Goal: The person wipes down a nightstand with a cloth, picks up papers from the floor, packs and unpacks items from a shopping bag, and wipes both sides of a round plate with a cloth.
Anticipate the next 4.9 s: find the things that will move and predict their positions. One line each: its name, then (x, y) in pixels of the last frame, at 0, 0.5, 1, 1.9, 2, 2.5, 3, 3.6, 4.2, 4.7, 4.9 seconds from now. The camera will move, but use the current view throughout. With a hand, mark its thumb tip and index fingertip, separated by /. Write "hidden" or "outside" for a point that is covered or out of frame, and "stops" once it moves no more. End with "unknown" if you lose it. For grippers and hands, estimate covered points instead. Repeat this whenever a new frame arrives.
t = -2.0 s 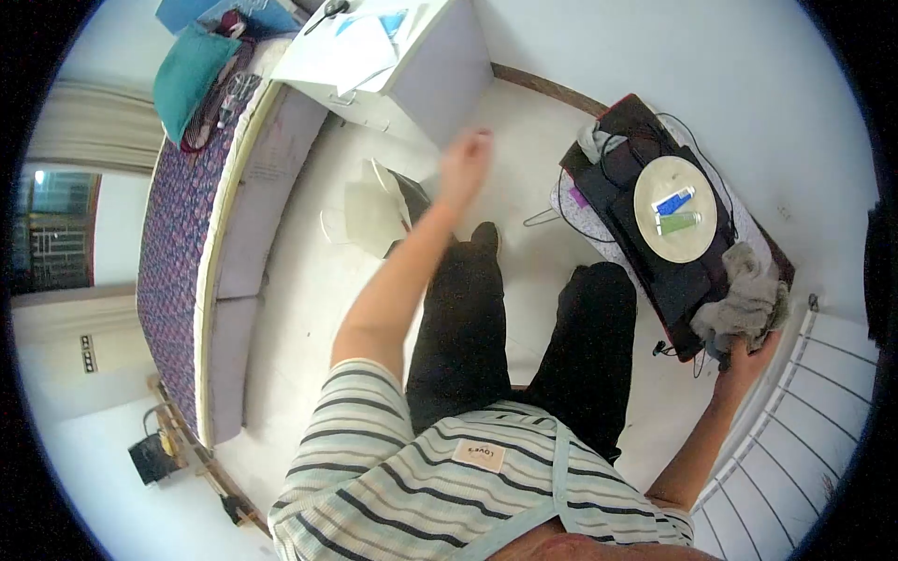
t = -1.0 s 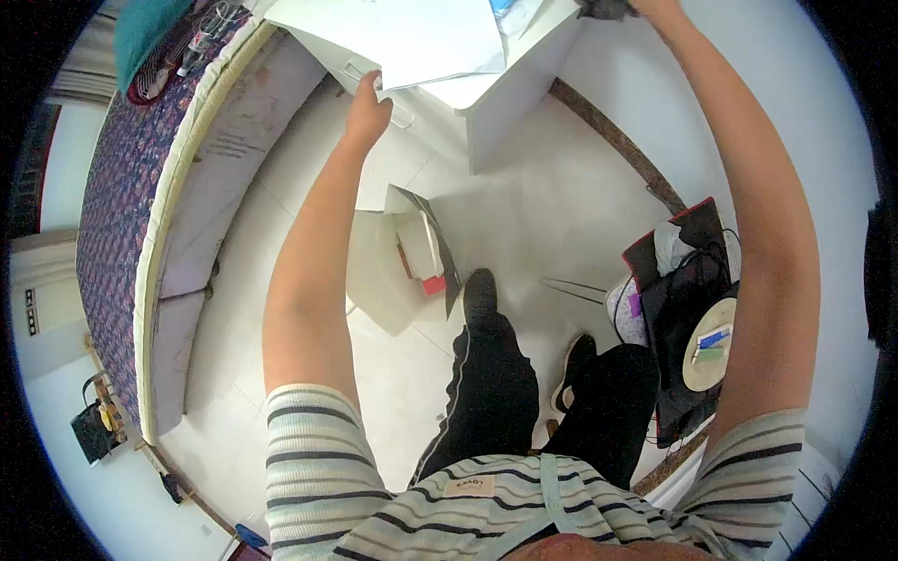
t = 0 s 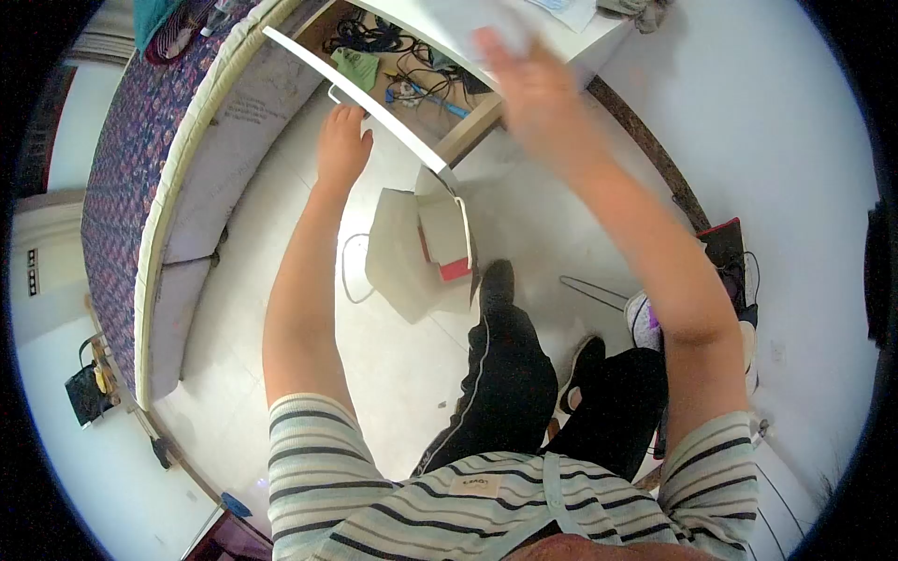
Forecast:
gray cleaning cloth: (638, 11) (638, 11) (664, 38) (686, 65) (688, 68) (695, 474) (689, 530) (675, 517) (679, 519) (695, 518) (713, 526)
white paper sheets: (470, 28) (406, 82) (408, 79) hidden hidden hidden hidden hidden hidden hidden hidden
white nightstand drawer: (358, 95) (358, 102) (357, 105) (413, 52) (411, 52) (461, 75) stops
green cream tube: (718, 373) (718, 373) (718, 373) (718, 373) (718, 373) (718, 373) (718, 373) (721, 373) (737, 370) (739, 423) (722, 485)
blue and white cream tube: (723, 357) (723, 357) (723, 357) (723, 357) (723, 357) (723, 357) (723, 357) (723, 357) (723, 357) (714, 409) (699, 471)
left hand: (366, 127)/(363, 109) (369, 135)/(365, 113) (371, 135)/(367, 110) (425, 91)/(423, 52) (424, 90)/(421, 52) (654, 416)/(673, 351) (657, 499)/(681, 451) (716, 384)/(735, 364) (734, 392)/(734, 381) (728, 444)/(739, 427) (713, 508)/(722, 489)
right hand: (480, 47)/(453, 17) (460, 104)/(437, 93) (454, 119)/(442, 110) (690, 16)/(703, 6) (754, 68)/(757, 54) (657, 454)/(689, 423) (657, 520)/(707, 483) (666, 518)/(669, 498) (668, 521)/(670, 495) (685, 522)/(695, 500) (691, 510)/(716, 514)

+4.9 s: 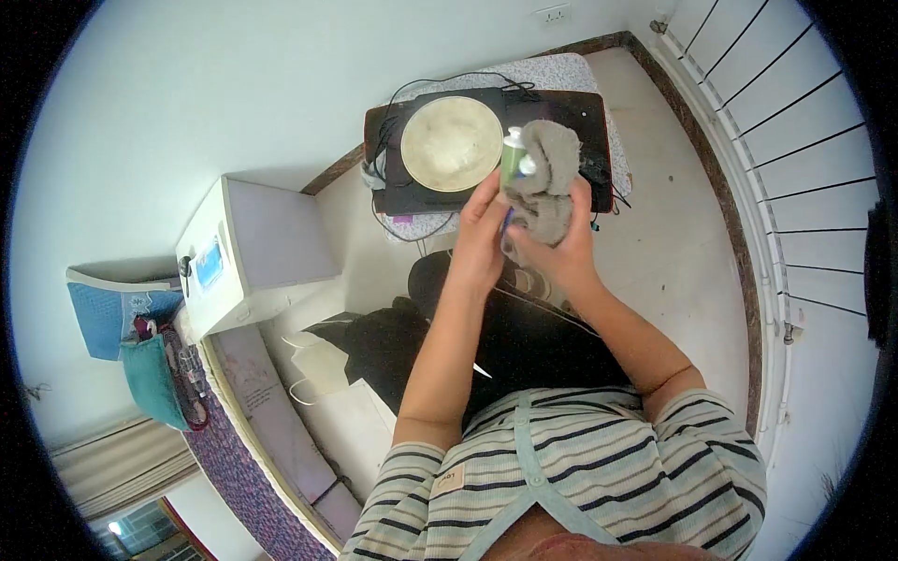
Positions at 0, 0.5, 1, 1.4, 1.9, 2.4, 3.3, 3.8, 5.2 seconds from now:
gray cleaning cloth: (544, 180) (530, 199) (502, 192) (535, 175) (481, 240) (555, 217) (499, 313) (466, 287) (477, 333)
green cream tube: (509, 160) (451, 199) (513, 253) (474, 241) (485, 308) (425, 281) (424, 295) (412, 317) (310, 330)
blue and white cream tube: (516, 189) (479, 217) (529, 295) (500, 278) (474, 280) (452, 283) (451, 282) (433, 301) (311, 322)
left hand: (504, 187)/(507, 162) (450, 217)/(477, 203) (500, 270)/(530, 275) (470, 263)/(501, 261) (499, 306)/(501, 280) (427, 294)/(420, 260) (414, 300)/(436, 269) (423, 306)/(424, 277) (285, 328)/(294, 309)
right hand: (519, 221)/(556, 163) (543, 185)/(538, 158) (555, 240)/(504, 157) (522, 202)/(546, 144) (500, 263)/(487, 231) (551, 214)/(566, 172) (480, 360)/(450, 343) (477, 302)/(453, 265) (493, 319)/(471, 294)

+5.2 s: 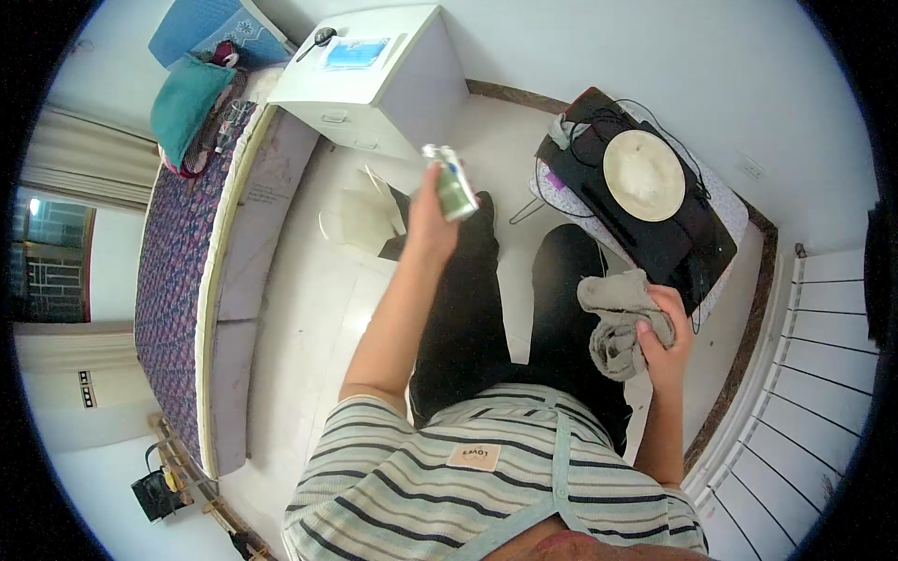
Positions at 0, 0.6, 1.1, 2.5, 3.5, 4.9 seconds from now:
gray cleaning cloth: (622, 323) (624, 258) (656, 281) (719, 326) (636, 288) (669, 273)
green cream tube: (450, 187) (337, 80) (350, 70) stops
blue and white cream tube: (463, 182) (337, 88) (346, 79) stops
round cream plate: (644, 175) (644, 175) (644, 175) (521, 136) (492, 141) (387, 37)
left hand: (434, 163)/(451, 157) (337, 77)/(332, 77) (455, 89)/(456, 81) (479, 149)/(490, 135) (412, 149)/(439, 137) (356, 50)/(367, 49)
right hand: (641, 324)/(649, 294) (638, 263)/(643, 241) (660, 276)/(665, 254) (742, 327)/(747, 305) (664, 278)/(669, 251) (696, 256)/(691, 250)

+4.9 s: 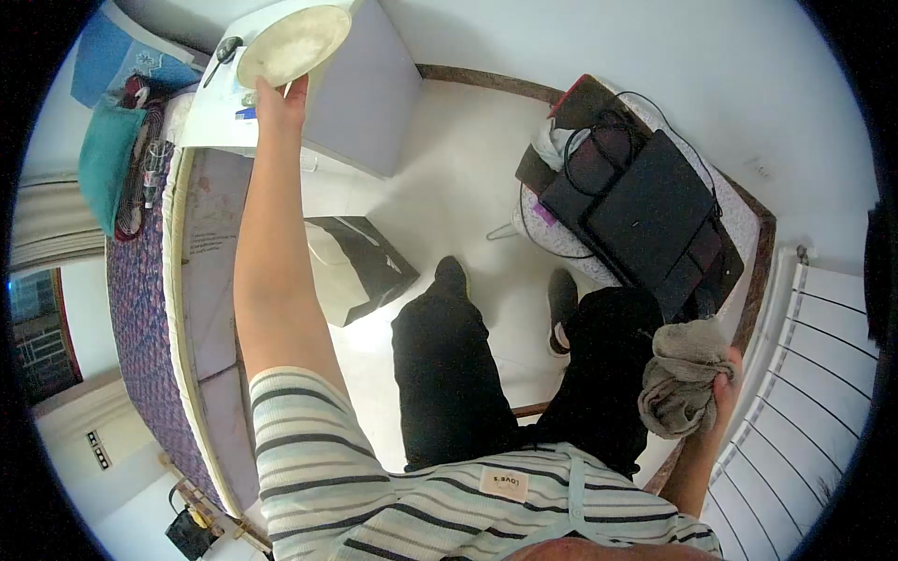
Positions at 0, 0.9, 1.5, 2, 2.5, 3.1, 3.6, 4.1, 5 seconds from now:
gray cleaning cloth: (685, 379) (595, 372) (596, 245) (571, 306) (583, 261) (554, 336) (608, 342) (607, 348) (650, 380)
round cream plate: (293, 46) (614, 345) (565, 381) (578, 373) (575, 361) (565, 366) (548, 370) (554, 370) (636, 430)
left hand: (255, 76)/(273, 65) (463, 266)/(489, 225) (475, 314)/(493, 274) (475, 306)/(500, 266) (471, 298)/(488, 262) (445, 299)/(491, 266) (434, 291)/(482, 265) (451, 292)/(494, 263) (571, 351)/(589, 319)
right hand: (719, 372)/(712, 345) (567, 401)/(614, 346) (602, 229)/(624, 198) (543, 287)/(565, 253) (573, 242)/(589, 218) (506, 362)/(496, 348) (539, 387)/(527, 383) (542, 384)/(538, 375) (585, 382)/(591, 369)

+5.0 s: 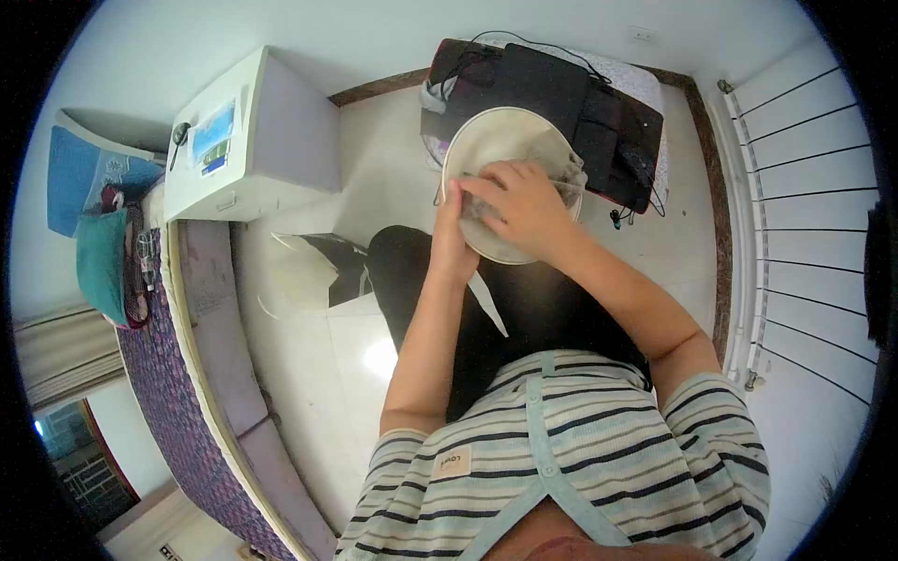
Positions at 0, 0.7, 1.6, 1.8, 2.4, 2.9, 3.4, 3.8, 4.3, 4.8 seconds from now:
gray cleaning cloth: (540, 175) (500, 172) (464, 159) (478, 142) (453, 176) (441, 163) (435, 170) (431, 173) (453, 168) (443, 172)
round cream plate: (512, 185) (480, 177) (461, 171) (462, 185) (474, 212) (456, 195) (446, 193) (447, 193) (450, 191) (450, 204)
left hand: (447, 178)/(469, 164) (413, 192)/(432, 172) (395, 201)/(410, 175) (405, 205)/(409, 178) (426, 207)/(418, 180) (435, 239)/(395, 176) (428, 233)/(387, 175) (427, 237)/(388, 182) (431, 237)/(402, 187) (420, 249)/(394, 195)
right hand: (485, 205)/(474, 185) (443, 191)/(441, 173) (391, 183)/(386, 164) (455, 98)/(459, 78) (423, 162)/(396, 138) (417, 151)/(405, 131) (406, 137)/(402, 123) (397, 157)/(391, 145) (391, 165)/(389, 152) (393, 212)/(382, 206)

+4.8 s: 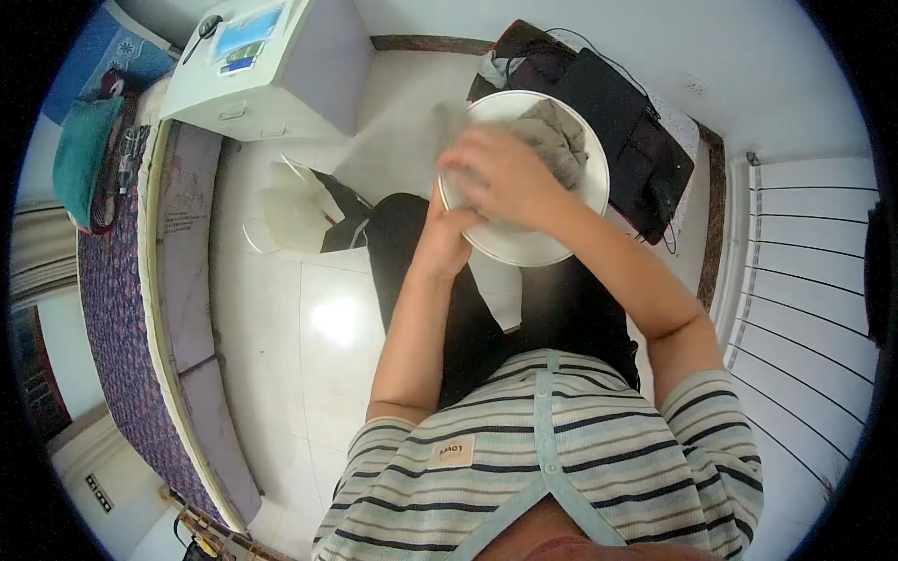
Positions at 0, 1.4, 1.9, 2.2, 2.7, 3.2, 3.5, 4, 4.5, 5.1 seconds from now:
gray cleaning cloth: (544, 144) (531, 138) (548, 173) (540, 161) (547, 139) (574, 148) (569, 154) (544, 142) (550, 158) (528, 159)
round cream plate: (523, 178) (516, 161) (535, 207) (534, 188) (501, 148) (520, 158) (521, 162) (514, 161) (541, 187) (529, 180)
left hand: (480, 214)/(459, 148) (492, 209)/(456, 134) (480, 164)/(475, 136) (499, 203)/(483, 165) (443, 155)/(443, 141) (448, 169)/(461, 149) (448, 171)/(461, 153) (444, 172)/(459, 150) (512, 190)/(487, 143) (495, 201)/(475, 151)
right hand: (472, 165)/(462, 155) (526, 88)/(525, 58) (515, 136)/(493, 106) (512, 116)/(498, 87) (540, 120)/(542, 79) (519, 125)/(515, 110) (522, 134)/(513, 123) (547, 115)/(552, 76) (549, 136)/(518, 100) (498, 101)/(498, 84)

